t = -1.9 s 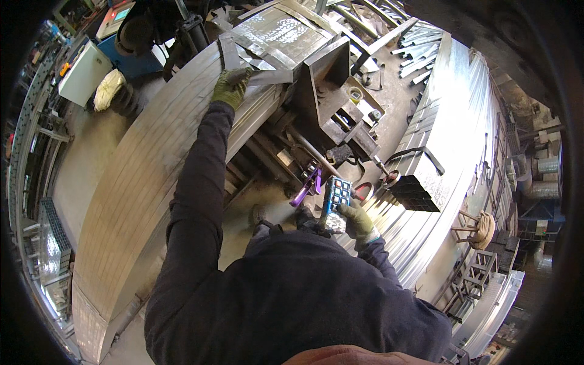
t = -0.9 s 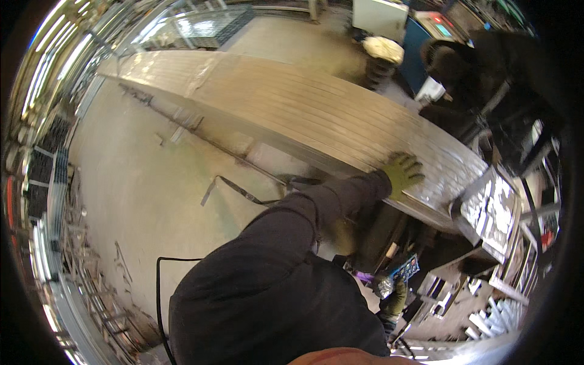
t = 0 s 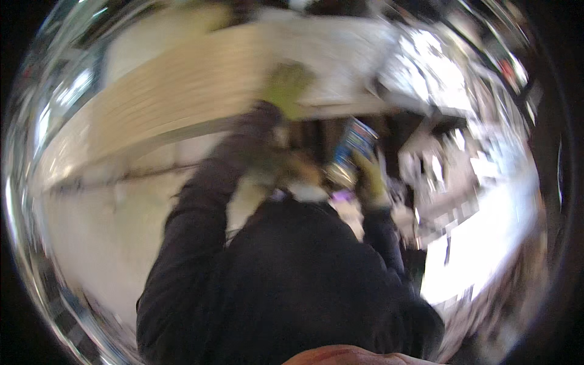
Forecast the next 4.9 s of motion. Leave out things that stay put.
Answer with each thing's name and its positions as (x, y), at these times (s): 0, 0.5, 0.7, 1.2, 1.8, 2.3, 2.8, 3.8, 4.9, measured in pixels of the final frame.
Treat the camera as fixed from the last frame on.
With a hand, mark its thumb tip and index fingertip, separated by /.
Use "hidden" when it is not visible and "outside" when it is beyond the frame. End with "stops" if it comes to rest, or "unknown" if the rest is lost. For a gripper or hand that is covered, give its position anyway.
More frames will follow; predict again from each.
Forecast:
blue crane remote control: (351, 150) (355, 147) (354, 150) (350, 158) (349, 177) (345, 181) (337, 179) (310, 177) (297, 183)
long bundle of steel tubes: (205, 87) (163, 95) (162, 92) (192, 82) (223, 84) (226, 80) (231, 73) (233, 72) (245, 65)
left hand: (312, 106)/(312, 73) (319, 106)/(324, 73) (318, 106)/(323, 73) (315, 107)/(315, 76) (294, 111)/(299, 80) (296, 109)/(300, 78) (299, 105)/(303, 75) (229, 117)/(229, 87) (251, 106)/(249, 76)
right hand: (358, 152)/(352, 142) (357, 142)/(348, 134) (357, 148)/(347, 138) (351, 166)/(346, 156) (351, 182)/(350, 163) (347, 184)/(347, 166) (338, 182)/(341, 165) (312, 179)/(314, 163) (297, 185)/(302, 168)

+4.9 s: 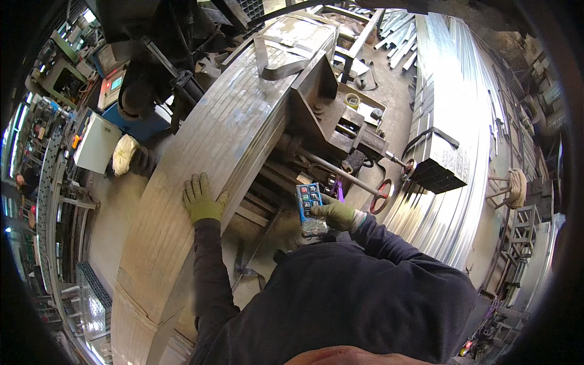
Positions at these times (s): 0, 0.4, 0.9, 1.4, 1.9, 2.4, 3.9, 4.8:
blue crane remote control: (311, 208) (313, 212) (312, 214) (310, 215) (305, 218) (312, 217) (210, 165) (221, 152)
long bundle of steel tubes: (192, 169) (198, 162) (197, 162) (195, 169) (191, 169) (190, 177) (191, 179) (190, 186)
left hand: (224, 194)/(202, 174) (224, 189)/(204, 170) (223, 186)/(204, 169) (220, 197)/(198, 180) (198, 227)/(176, 214) (221, 237)/(229, 233) (222, 225)/(229, 214) (230, 214)/(235, 206)
right hand: (312, 208)/(303, 196) (314, 213)/(306, 200) (312, 215)/(305, 202) (312, 215)/(303, 202) (308, 218)/(299, 206) (314, 217)/(306, 205) (211, 165)/(205, 156) (219, 153)/(216, 145)

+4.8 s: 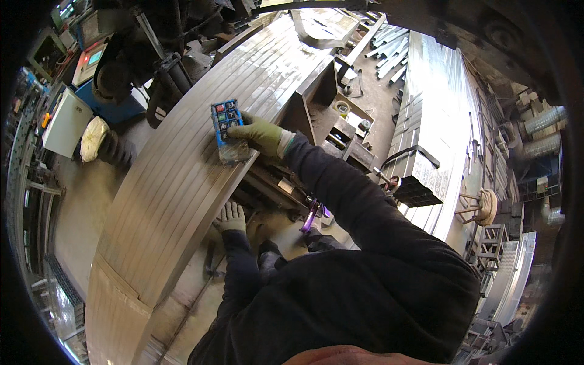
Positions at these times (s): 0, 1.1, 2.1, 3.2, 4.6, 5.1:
blue crane remote control: (230, 130) (241, 112) (244, 115) (251, 127) (178, 225) (177, 230)
long bundle of steel tubes: (173, 173) (156, 220) (153, 225) (130, 282) (143, 290) (144, 270)
left hand: (214, 215)/(219, 206) (169, 278)/(141, 264) (183, 249)/(159, 238) (182, 270)/(159, 255) (177, 280)/(156, 270) (173, 306)/(177, 299)
right hand: (229, 129)/(223, 120) (239, 110)/(238, 103) (235, 105)/(243, 102) (251, 111)/(247, 111) (174, 210)/(170, 214) (170, 223)/(170, 218)

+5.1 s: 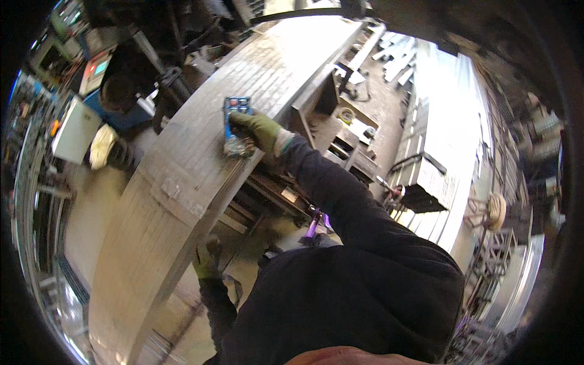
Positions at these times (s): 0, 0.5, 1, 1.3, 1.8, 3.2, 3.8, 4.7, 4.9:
blue crane remote control: (238, 126) (238, 129) (235, 131) (235, 130) (235, 128) (208, 174) (214, 167) (222, 158) (223, 157)
long bundle of steel tubes: (178, 178) (186, 178) (172, 200) (176, 189) (176, 184) (174, 192) (175, 190) (172, 192) (171, 195)
left hand: (200, 243)/(206, 237) (194, 250)/(200, 239) (202, 244)/(202, 234) (200, 244)/(199, 234) (199, 238)/(199, 230) (199, 255)/(201, 237) (224, 235)/(217, 224) (195, 248)/(198, 235) (197, 248)/(201, 235)
right hand: (234, 113)/(231, 114) (230, 118)/(230, 116) (238, 115)/(232, 120) (233, 127)/(231, 117) (233, 125)/(232, 116) (206, 175)/(201, 161) (211, 166)/(207, 153) (221, 159)/(218, 146) (222, 158)/(218, 145)

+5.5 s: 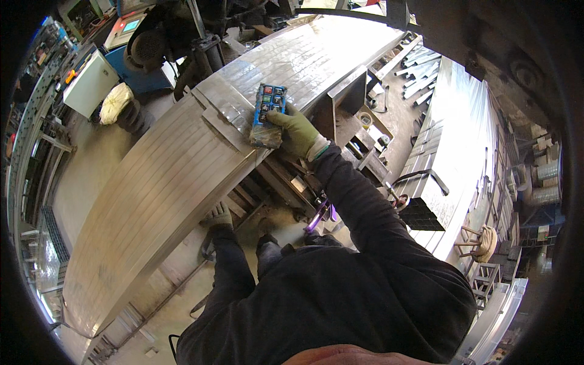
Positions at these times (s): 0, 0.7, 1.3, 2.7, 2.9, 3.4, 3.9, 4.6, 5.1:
blue crane remote control: (268, 115) (257, 124) (261, 123) (289, 117) (297, 110) (293, 117) (266, 130) (266, 131) (266, 153)
long bundle of steel tubes: (178, 160) (171, 167) (172, 167) (135, 218) (135, 218) (132, 220) (166, 185) (171, 183) (172, 187)
left hand: (220, 211)/(213, 201) (189, 224)/(196, 208) (224, 211)/(219, 200) (191, 216)/(198, 207) (190, 220)/(197, 209) (191, 231)/(198, 218) (179, 246)/(185, 235) (179, 235)/(184, 231) (190, 240)/(197, 226)
right hand: (270, 113)/(266, 102) (258, 121)/(255, 110) (262, 120)/(261, 109) (286, 130)/(281, 121) (297, 118)/(289, 114) (297, 117)/(283, 116) (266, 129)/(267, 119) (267, 129)/(268, 119) (268, 153)/(267, 141)

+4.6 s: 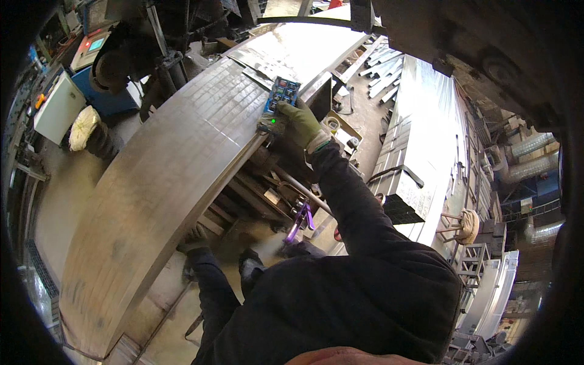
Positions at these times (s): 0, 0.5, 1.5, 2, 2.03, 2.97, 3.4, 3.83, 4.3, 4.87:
blue crane remote control: (278, 105) (279, 127) (293, 148) (283, 168) (282, 168) (281, 161) (274, 167) (275, 187) (248, 223) (255, 222)
long bundle of steel tubes: (169, 164) (163, 179) (162, 167) (166, 178) (165, 178) (110, 240) (128, 193) stops
left hand: (173, 231)/(180, 225) (185, 237)/(191, 222) (193, 220)/(202, 205) (196, 220)/(206, 204) (197, 220)/(208, 205) (196, 225)/(194, 209) (209, 222)/(207, 211) (230, 223)/(226, 212) (243, 231)/(253, 229) (259, 216)/(247, 222)
right hand: (281, 102)/(279, 94) (283, 125)/(279, 115) (296, 149)/(292, 136) (286, 169)/(282, 157) (286, 169)/(281, 157) (289, 163)/(280, 162) (279, 167)/(270, 162) (281, 179)/(268, 180) (258, 221)/(246, 211) (308, 229)/(308, 223)

